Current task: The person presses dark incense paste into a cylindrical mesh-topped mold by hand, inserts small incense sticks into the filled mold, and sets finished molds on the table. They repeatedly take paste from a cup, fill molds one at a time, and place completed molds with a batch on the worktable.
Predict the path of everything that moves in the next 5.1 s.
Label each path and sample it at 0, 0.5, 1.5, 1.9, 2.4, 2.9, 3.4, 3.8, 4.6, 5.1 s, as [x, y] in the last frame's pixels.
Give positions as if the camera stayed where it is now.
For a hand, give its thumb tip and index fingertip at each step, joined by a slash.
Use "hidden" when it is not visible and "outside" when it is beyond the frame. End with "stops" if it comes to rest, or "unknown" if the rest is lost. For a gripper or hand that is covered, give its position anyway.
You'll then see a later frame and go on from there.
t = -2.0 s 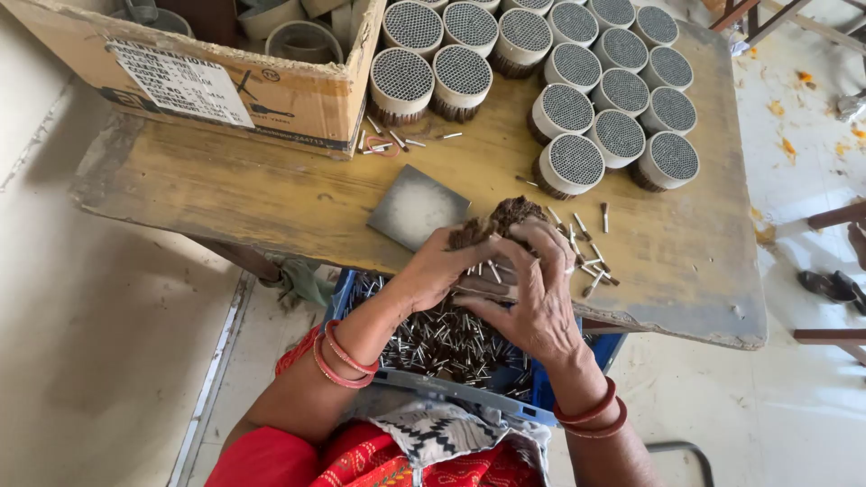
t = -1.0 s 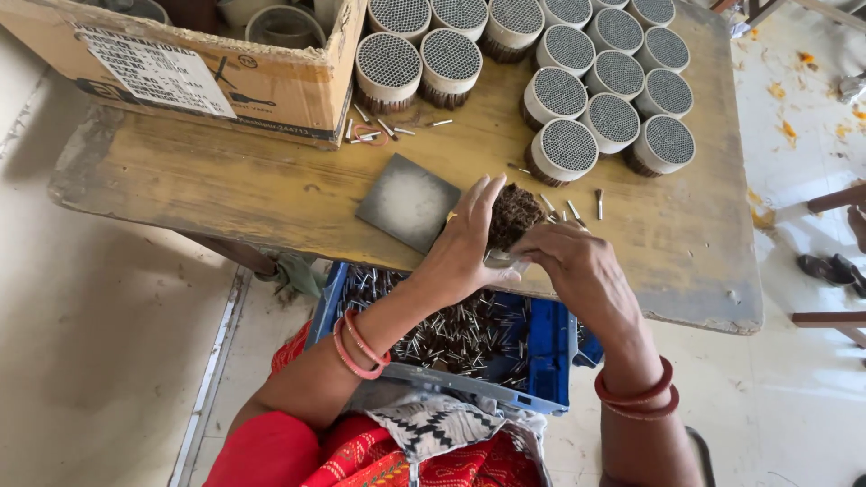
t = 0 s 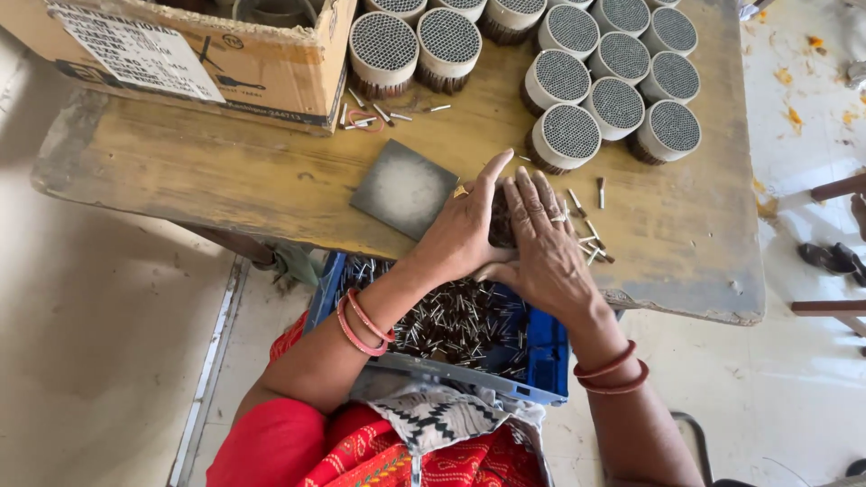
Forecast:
left hand: [525, 255]/[500, 151] [454, 294]/[446, 283] [445, 308]/[439, 283] [463, 312]/[469, 287] [471, 289]/[478, 282] [480, 291]/[484, 293] [479, 321]/[475, 308] [484, 285]/[491, 280] [484, 302]/[495, 286] [482, 286]/[488, 282]
right hand: [476, 276]/[512, 180] [502, 327]/[496, 288] [467, 338]/[465, 335] [472, 305]/[482, 272] [476, 296]/[478, 287] [496, 288]/[494, 276] [482, 302]/[478, 291] [479, 299]/[480, 289] [459, 311]/[486, 265] [502, 294]/[496, 283]

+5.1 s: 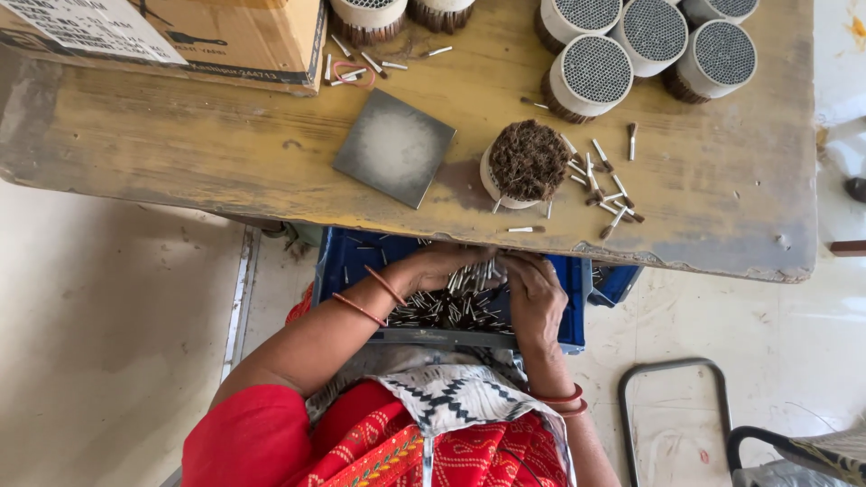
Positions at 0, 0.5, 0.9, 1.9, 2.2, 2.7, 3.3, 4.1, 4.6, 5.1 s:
handful of brown-tipped white sticks: [474, 273] [480, 257] [472, 268] [483, 263] [481, 261] [474, 271] [483, 261] [480, 272] [480, 273] [484, 259]
left hand: [491, 255]/[499, 249] [482, 234]/[497, 242] [489, 252]/[498, 251] [493, 288]/[505, 266] [486, 275]/[491, 252] [492, 258]/[500, 254] [490, 277]/[490, 242] [494, 258]/[496, 241] [489, 254]/[497, 248] [483, 267]/[487, 244]
right hand: [513, 267]/[506, 255] [476, 288]/[466, 273] [473, 281]/[482, 256] [464, 292]/[489, 238] [493, 271]/[487, 259] [490, 268]/[497, 250] [490, 267]/[495, 251] [511, 263]/[507, 250] [505, 267]/[509, 256] [482, 275]/[485, 259]

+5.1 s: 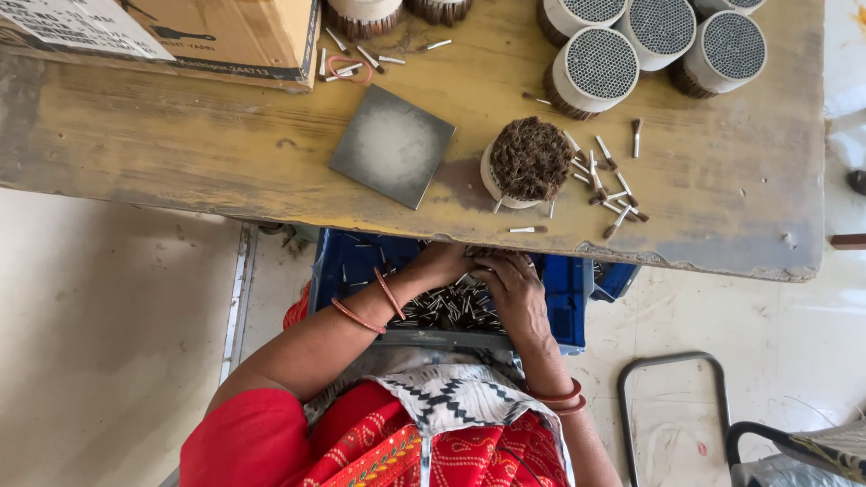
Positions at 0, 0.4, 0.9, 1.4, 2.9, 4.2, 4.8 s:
left hand: [480, 265]/[484, 241] [491, 282]/[500, 261] [488, 270]/[494, 242] [491, 257]/[501, 252] [494, 268]/[494, 241] [490, 260]/[497, 244] [493, 254]/[504, 248]
right hand: [480, 274]/[483, 258] [471, 284]/[486, 240] [492, 266]/[489, 253] [507, 265]/[510, 254] [493, 264]/[494, 251] [494, 270]/[500, 260] [512, 263]/[513, 259]

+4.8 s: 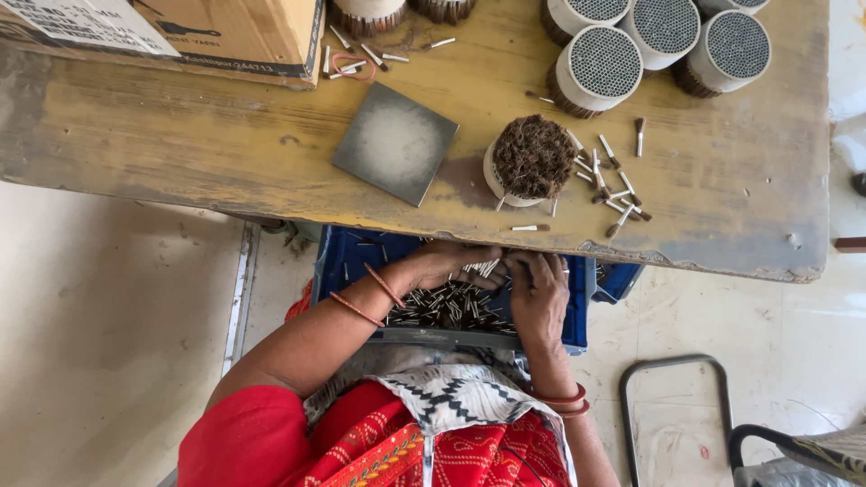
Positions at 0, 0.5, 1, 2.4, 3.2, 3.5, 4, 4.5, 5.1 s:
handful of brown-tipped white sticks: [482, 266] [479, 261] [478, 270] [477, 262] [479, 258] [484, 257] [494, 266] [516, 286] [482, 176]
left hand: [495, 253]/[506, 247] [489, 248]/[500, 244] [496, 255]/[507, 252] [495, 250]/[504, 239] [488, 245]/[498, 242] [493, 244]/[506, 243] [506, 271]/[516, 265] [519, 307]/[537, 257] [501, 186]/[509, 154]
right hand: [514, 262]/[515, 258] [501, 264]/[502, 252] [520, 262]/[519, 253] [482, 270]/[500, 253] [491, 269]/[507, 240] [489, 282]/[489, 267] [517, 268]/[521, 263] [502, 308]/[515, 276] [550, 224]/[554, 212]

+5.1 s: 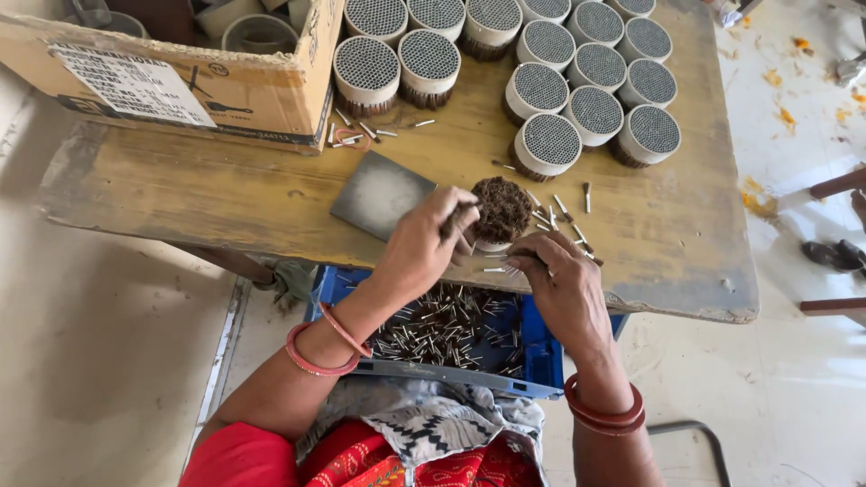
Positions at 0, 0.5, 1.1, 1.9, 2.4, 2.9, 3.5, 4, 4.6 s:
cylindrical mold packed with brown-tipped sticks: [498, 214] [498, 214] [498, 214] [498, 214] [498, 214] [503, 208] [501, 216] [510, 221] [517, 228]
handful of brown-tipped white sticks: [460, 221] [469, 197] [468, 200] [437, 183] [461, 208] [465, 222] hidden hidden hidden
left hand: [475, 228]/[480, 204] [487, 192]/[479, 199] [486, 193]/[479, 205] [457, 176]/[466, 175] [487, 211]/[500, 201] [487, 231]/[483, 180] [510, 259]/[494, 157] [512, 268]/[518, 182] [512, 274]/[526, 191]
right hand: [515, 258]/[518, 248] [511, 248]/[504, 237] [517, 244]/[510, 227] [494, 234]/[532, 157] [461, 263]/[490, 162] [453, 235]/[454, 208] [530, 253]/[523, 240] [516, 245]/[503, 236] [519, 257]/[503, 249]

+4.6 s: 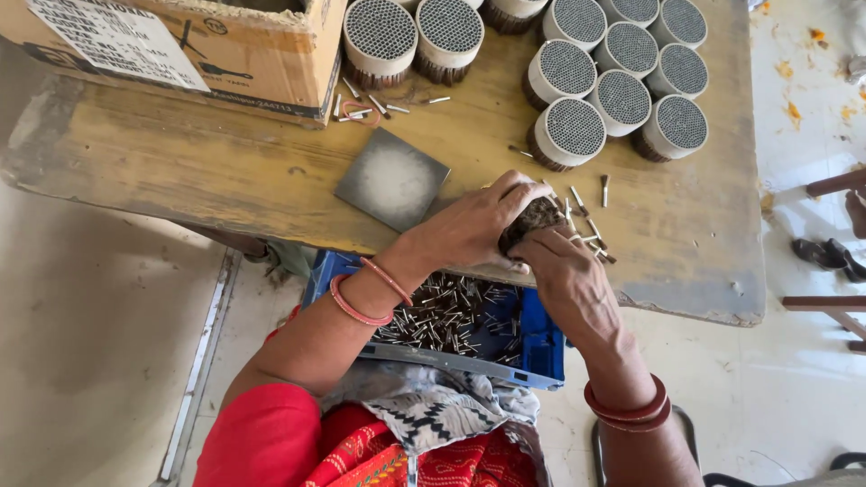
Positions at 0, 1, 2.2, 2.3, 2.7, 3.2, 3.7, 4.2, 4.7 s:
cylindrical mold packed with brown-tipped sticks: [532, 226] [516, 193] [510, 209] [513, 206] [499, 190] [464, 184] [450, 176] [443, 171] [433, 163]
small pile of loose brown-tipped sticks: [587, 230] [587, 230] [587, 230] [587, 230] [587, 230] [587, 230] [522, 218] [511, 255] [499, 225]
left hand: [522, 274]/[545, 187] [530, 247]/[498, 121] [502, 249]/[514, 164] [530, 252]/[543, 170] [543, 205]/[540, 192] [442, 139]/[472, 143] [415, 134]/[450, 131] [405, 130]/[442, 125] [391, 127]/[430, 115]
right hand: [532, 258]/[516, 249] [581, 225]/[607, 141] [509, 250]/[553, 169] [549, 225]/[592, 172] [584, 216]/[617, 189] [558, 237]/[616, 189] [474, 196]/[510, 136] [477, 208]/[497, 151] [469, 219]/[498, 175]

